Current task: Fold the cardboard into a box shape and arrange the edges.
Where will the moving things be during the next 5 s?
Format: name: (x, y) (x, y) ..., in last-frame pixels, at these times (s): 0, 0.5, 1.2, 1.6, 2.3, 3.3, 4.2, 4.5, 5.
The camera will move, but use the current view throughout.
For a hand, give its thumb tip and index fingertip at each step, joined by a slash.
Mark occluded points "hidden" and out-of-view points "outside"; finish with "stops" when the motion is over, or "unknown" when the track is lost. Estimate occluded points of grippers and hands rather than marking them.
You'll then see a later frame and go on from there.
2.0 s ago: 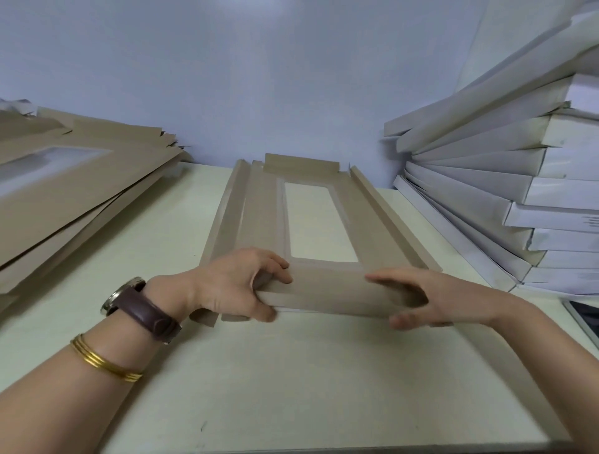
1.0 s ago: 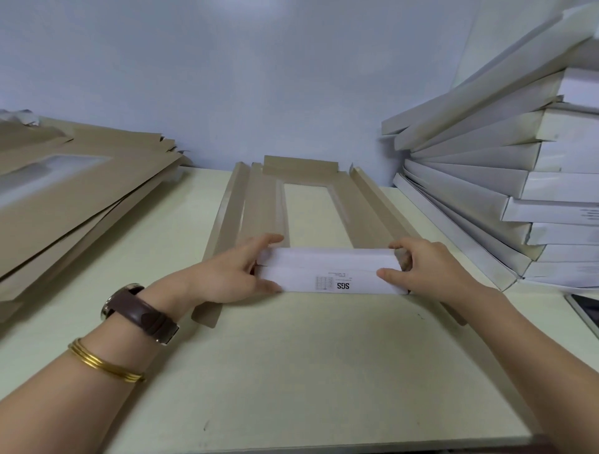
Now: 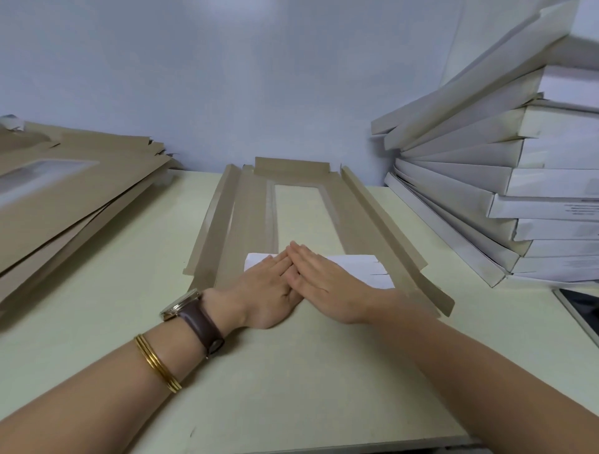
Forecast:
left hand: (308, 280)/(317, 250) (294, 281)/(280, 248) (262, 271)/(247, 244) (265, 269)/(247, 247) (294, 262)/(268, 281) (328, 349)/(336, 289) (282, 342)/(275, 275) (291, 340)/(294, 293) (273, 306)/(274, 308)
right hand: (288, 275)/(289, 248) (329, 279)/(334, 253) (363, 275)/(376, 254) (372, 272)/(380, 274) (393, 244)/(379, 280) (300, 331)/(304, 276) (377, 343)/(372, 281) (378, 342)/(359, 294) (385, 319)/(371, 311)

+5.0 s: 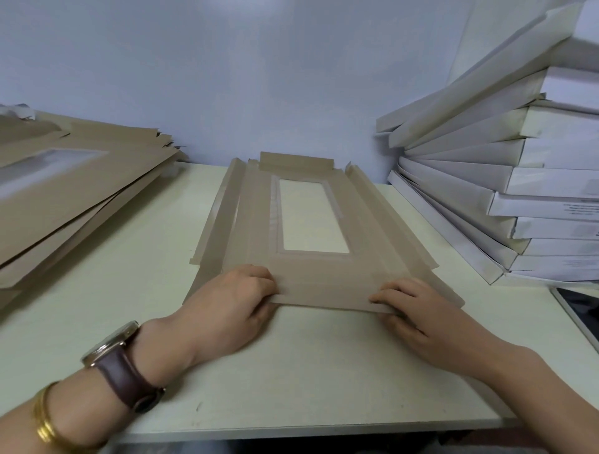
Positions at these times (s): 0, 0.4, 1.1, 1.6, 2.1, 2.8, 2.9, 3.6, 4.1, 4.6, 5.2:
left hand: (276, 293)/(277, 296) (277, 271)/(258, 282) (333, 311)/(336, 257) (334, 320)/(326, 264) (292, 312)/(281, 262) (277, 290)/(270, 286) (276, 288)/(269, 288) (266, 255)/(266, 267) (280, 268)/(302, 254) (319, 289)/(320, 250) (322, 290)/(296, 249)
right hand: (384, 311)/(370, 303) (375, 281)/(394, 293) (309, 287)/(318, 251) (307, 300)/(318, 264) (363, 312)/(364, 269) (375, 303)/(371, 276) (376, 304)/(372, 287) (379, 264)/(388, 275) (350, 266)/(356, 277) (298, 275)/(306, 250) (339, 285)/(348, 256)

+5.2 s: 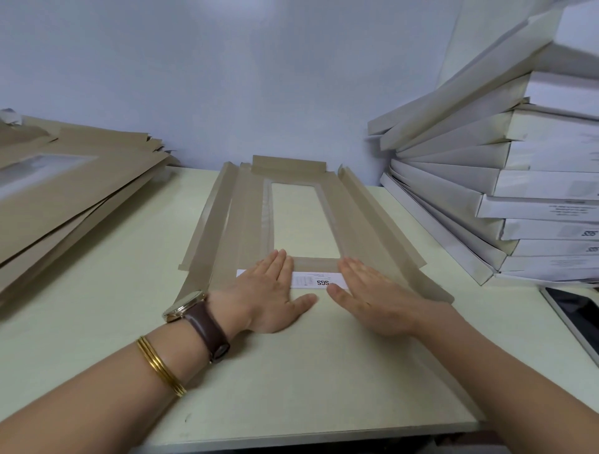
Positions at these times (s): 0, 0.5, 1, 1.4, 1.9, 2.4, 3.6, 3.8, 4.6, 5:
left hand: (314, 294)/(288, 253) (265, 281)/(248, 250) (258, 277)/(240, 247) (251, 252)/(224, 281) (255, 292)/(253, 284) (269, 303)/(255, 296) (247, 310)/(190, 273) (247, 308)/(202, 252) (244, 304)/(240, 252) (241, 308)/(234, 287)
right hand: (331, 289)/(341, 259) (359, 286)/(368, 259) (365, 276)/(369, 283) (384, 264)/(399, 289) (380, 297)/(370, 287) (373, 292)/(381, 310) (382, 308)/(438, 287) (380, 309)/(416, 268) (384, 306)/(378, 278) (383, 307)/(380, 280)

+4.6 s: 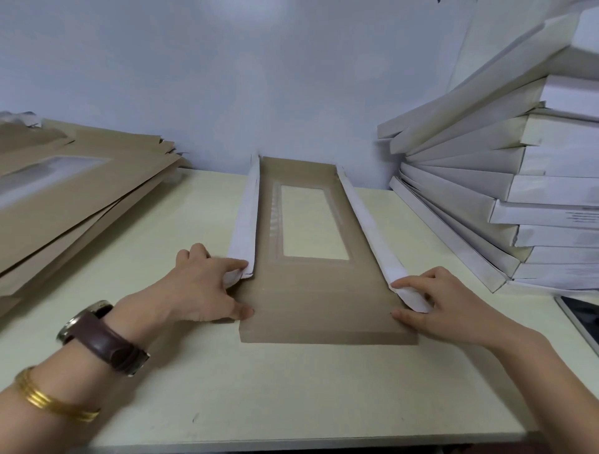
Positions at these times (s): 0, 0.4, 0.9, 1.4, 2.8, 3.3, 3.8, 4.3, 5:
left hand: (252, 307)/(248, 254) (249, 310)/(242, 289) (253, 307)/(250, 287) (249, 314)/(247, 280) (244, 315)/(260, 280) (247, 322)/(254, 297) (240, 297)/(254, 296) (247, 287)/(255, 286) (256, 265)/(234, 277)
right hand: (393, 312)/(386, 283) (392, 313)/(389, 285) (393, 315)/(398, 300) (393, 314)/(396, 299) (414, 322)/(396, 301) (389, 292)/(390, 293) (400, 288)/(391, 296) (393, 284)/(385, 289) (405, 299)/(386, 289)

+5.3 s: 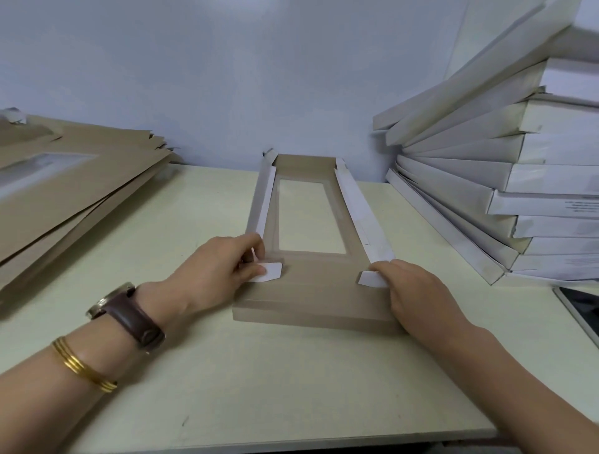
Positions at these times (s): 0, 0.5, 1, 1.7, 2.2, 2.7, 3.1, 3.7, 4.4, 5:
left hand: (262, 264)/(258, 265) (264, 266)/(281, 269) (269, 324)/(280, 267) (262, 268)/(277, 247) (260, 259)/(255, 227) (262, 261)/(274, 238) (268, 274)/(276, 266) (317, 268)/(311, 272) (286, 268)/(281, 278) (271, 276)/(262, 272)
right hand: (399, 285)/(376, 278) (395, 283)/(372, 274) (372, 325)/(367, 257) (382, 280)/(367, 253) (383, 268)/(402, 247) (379, 272)/(371, 259) (378, 276)/(374, 278) (330, 284)/(331, 287) (404, 287)/(384, 287) (388, 279)/(398, 289)

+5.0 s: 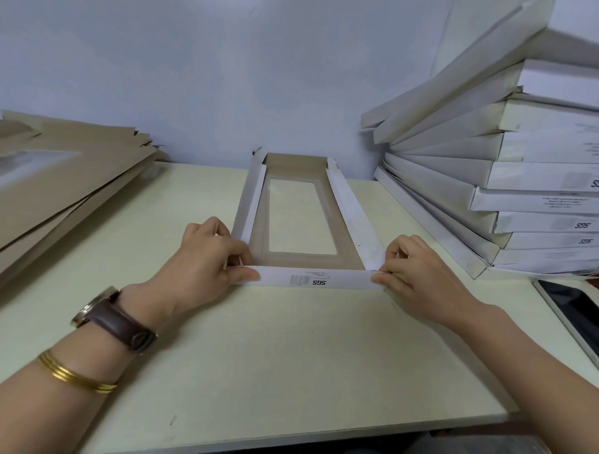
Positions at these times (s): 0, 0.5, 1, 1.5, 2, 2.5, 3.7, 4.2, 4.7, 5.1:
left hand: (259, 273)/(250, 270) (260, 271)/(236, 272) (263, 272)/(238, 274) (264, 272)/(238, 274) (264, 272)/(239, 275) (264, 272)/(240, 275) (264, 273)/(247, 273) (242, 249)/(240, 243) (247, 262)/(242, 249) (244, 252)/(241, 255)
right hand: (375, 275)/(385, 285) (372, 258)/(390, 278) (358, 268)/(376, 260) (370, 268)/(378, 259) (382, 269)/(375, 272) (370, 261)/(379, 271) (317, 275)/(328, 282) stops

